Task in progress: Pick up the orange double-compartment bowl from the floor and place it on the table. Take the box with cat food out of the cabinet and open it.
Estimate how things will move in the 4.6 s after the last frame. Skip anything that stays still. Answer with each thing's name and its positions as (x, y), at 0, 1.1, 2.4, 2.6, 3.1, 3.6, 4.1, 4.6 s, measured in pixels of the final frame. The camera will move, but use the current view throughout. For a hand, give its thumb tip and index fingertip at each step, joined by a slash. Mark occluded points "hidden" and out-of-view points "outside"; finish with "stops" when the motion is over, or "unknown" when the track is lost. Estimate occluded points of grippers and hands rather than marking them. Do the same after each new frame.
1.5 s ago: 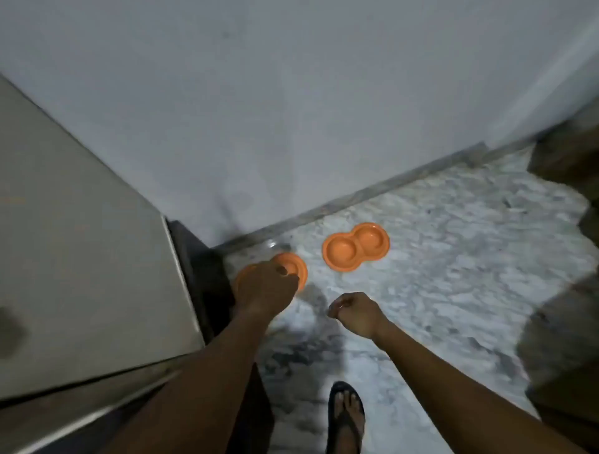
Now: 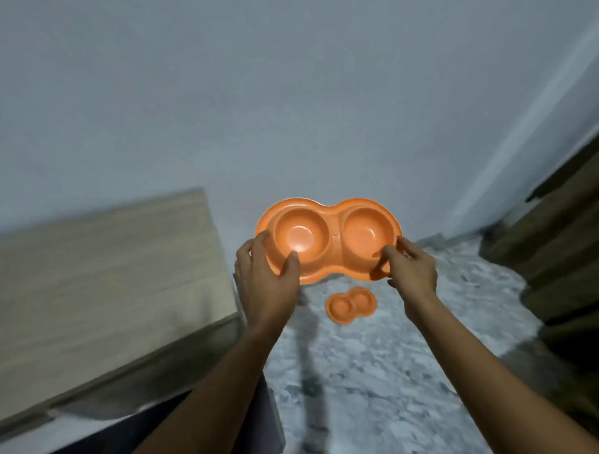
orange double pet bowl: (328, 240) outside outside stops
left hand: (292, 253)/(269, 232) outside outside outside outside outside unknown
right hand: (381, 251)/(381, 237) outside outside outside outside outside outside outside

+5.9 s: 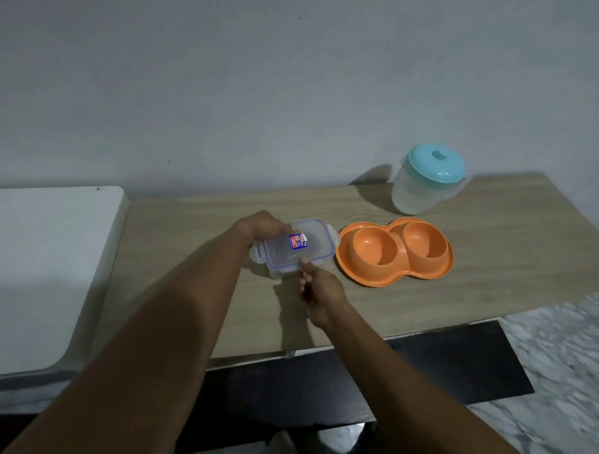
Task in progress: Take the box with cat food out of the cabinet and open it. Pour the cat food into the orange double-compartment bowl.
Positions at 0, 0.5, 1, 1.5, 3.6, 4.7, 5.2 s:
clear plastic cat food box: (297, 251) (298, 246) (297, 242) (300, 248) (424, 222) stops
clear box lid with blue seal: (297, 243) (298, 239) (316, 271) (315, 311) stops
left hand: (297, 230)/(283, 237) (299, 226)/(290, 219) (309, 297)/(306, 285) (278, 261)/(279, 263) (339, 262)/(332, 259) (345, 269)/(344, 265) (347, 271)/(345, 267)
right hand: (297, 261)/(299, 269) (301, 257)/(305, 258) (337, 257)/(325, 259) (334, 285)/(335, 274) (435, 221)/(443, 197) (429, 225)/(443, 196) (433, 223)/(441, 200)

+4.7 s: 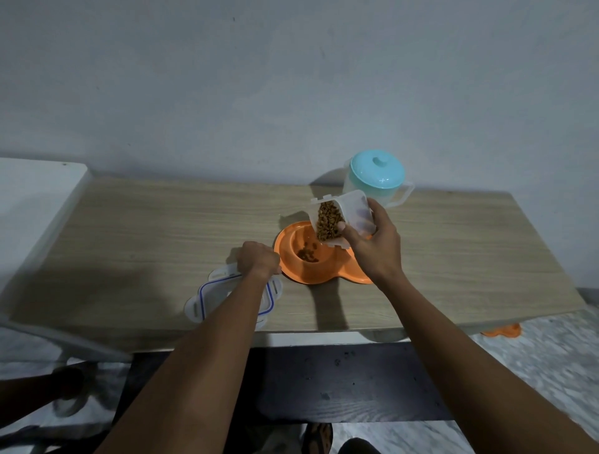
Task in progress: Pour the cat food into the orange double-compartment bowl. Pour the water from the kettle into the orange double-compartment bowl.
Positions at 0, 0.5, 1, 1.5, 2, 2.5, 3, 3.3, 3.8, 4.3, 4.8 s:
clear plastic cat food box: (341, 219) (341, 222) (320, 212) (258, 197) (254, 201) stops
clear water jug with blue lid: (374, 181) (374, 181) (374, 181) (374, 181) (374, 181) (374, 181) (385, 186) (428, 192) (444, 240) stops
left hand: (278, 263)/(277, 259) (280, 265)/(278, 261) (278, 264)/(278, 264) (254, 235)/(252, 238) (242, 245)/(224, 228) (299, 239)/(283, 247) (324, 241)/(312, 248) (322, 249)/(312, 249) (314, 246)/(306, 253) stops
right hand: (338, 223)/(362, 198) (342, 221)/(363, 203) (346, 212)/(337, 215) (276, 188)/(281, 199) (276, 195)/(284, 203) (403, 170)/(418, 178) (409, 173)/(411, 189) (452, 178)/(469, 201) (466, 215)/(478, 239) (447, 215)/(465, 238) (445, 215)/(462, 236)

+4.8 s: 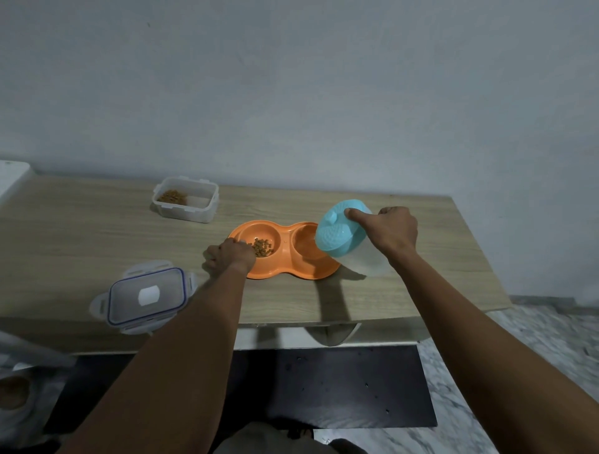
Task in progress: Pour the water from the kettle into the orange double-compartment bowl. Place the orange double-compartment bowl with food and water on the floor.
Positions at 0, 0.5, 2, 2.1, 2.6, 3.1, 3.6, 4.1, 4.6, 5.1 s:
orange double pet bowl: (285, 249) (285, 249) (285, 249) (285, 249) (285, 249) (282, 255) (339, 259) (563, 304) (590, 324) (464, 318)
clear water jug with blue lid: (353, 237) (355, 235) (323, 184) (313, 180) (299, 177) stops
left hand: (238, 242)/(232, 248) (238, 242)/(232, 247) (240, 242)/(231, 245) (239, 243)/(232, 245) (243, 240)/(233, 241) (245, 244)/(240, 255) (314, 245)/(292, 246) (559, 294)/(538, 304) (569, 313)/(562, 318) (447, 315)/(440, 315)
right hand: (348, 208)/(369, 229) (349, 205)/(371, 227) (339, 166)/(357, 190) (328, 162)/(338, 185) (329, 165)/(328, 182) (329, 248)/(336, 249) (405, 263)/(408, 260) outside outside (491, 321)/(495, 317)

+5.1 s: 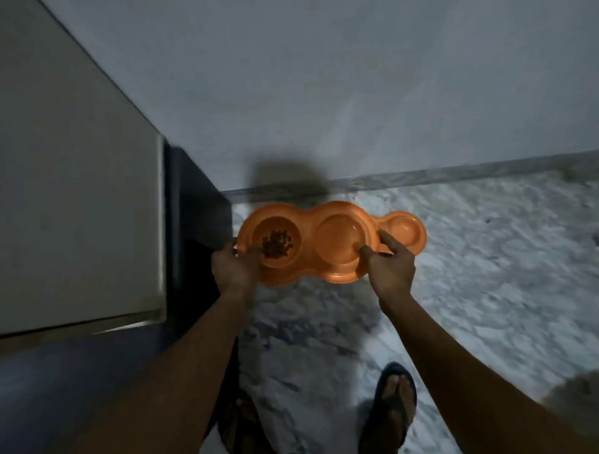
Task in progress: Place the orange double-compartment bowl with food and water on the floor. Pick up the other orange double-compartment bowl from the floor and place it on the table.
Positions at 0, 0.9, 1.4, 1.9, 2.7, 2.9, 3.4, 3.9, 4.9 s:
orange double pet bowl: (308, 242) (301, 253) (301, 253) (301, 253) (301, 253) (301, 253) (301, 253) (301, 253) hidden
orange double pet bowl: (393, 234) (393, 234) (388, 245) (433, 261) hidden hidden hidden hidden hidden
left hand: (256, 245)/(250, 243) (313, 240)/(302, 232) (359, 246)/(354, 242) (384, 255)/(360, 227) unknown
right hand: (357, 244)/(378, 231) (357, 240)/(362, 238) (416, 248)/(422, 246) (492, 287)/(503, 279) unknown

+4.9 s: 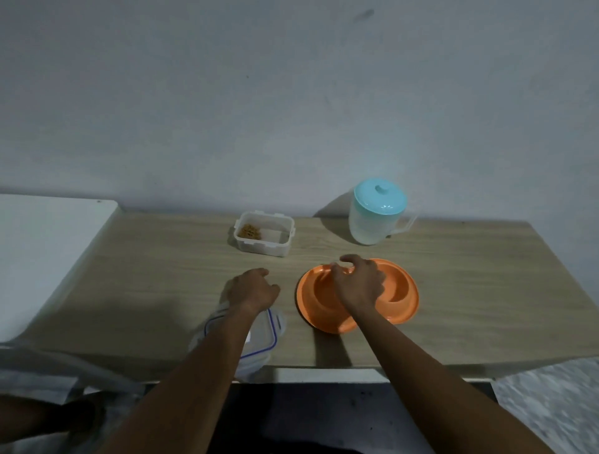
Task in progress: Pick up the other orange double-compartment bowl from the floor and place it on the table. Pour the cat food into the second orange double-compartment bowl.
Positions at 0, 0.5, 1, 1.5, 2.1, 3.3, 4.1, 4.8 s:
clear plastic cat food box: (264, 233) (267, 234) (324, 232) (376, 267) (371, 262) (367, 263) (368, 264) (317, 239)
left hand: (281, 283)/(266, 269) (273, 297)/(261, 281) (277, 294)/(265, 284) (321, 296)/(310, 298) (320, 297)/(311, 295) (321, 297)/(313, 298) (322, 296)/(314, 298) (287, 288)/(274, 271)
right hand: (332, 264)/(340, 260) (281, 233)/(285, 243) (338, 247)/(343, 245) (399, 281)/(420, 264) (381, 274)/(404, 239) (373, 281)/(392, 240) (381, 273)/(402, 244) (338, 246)/(337, 248)

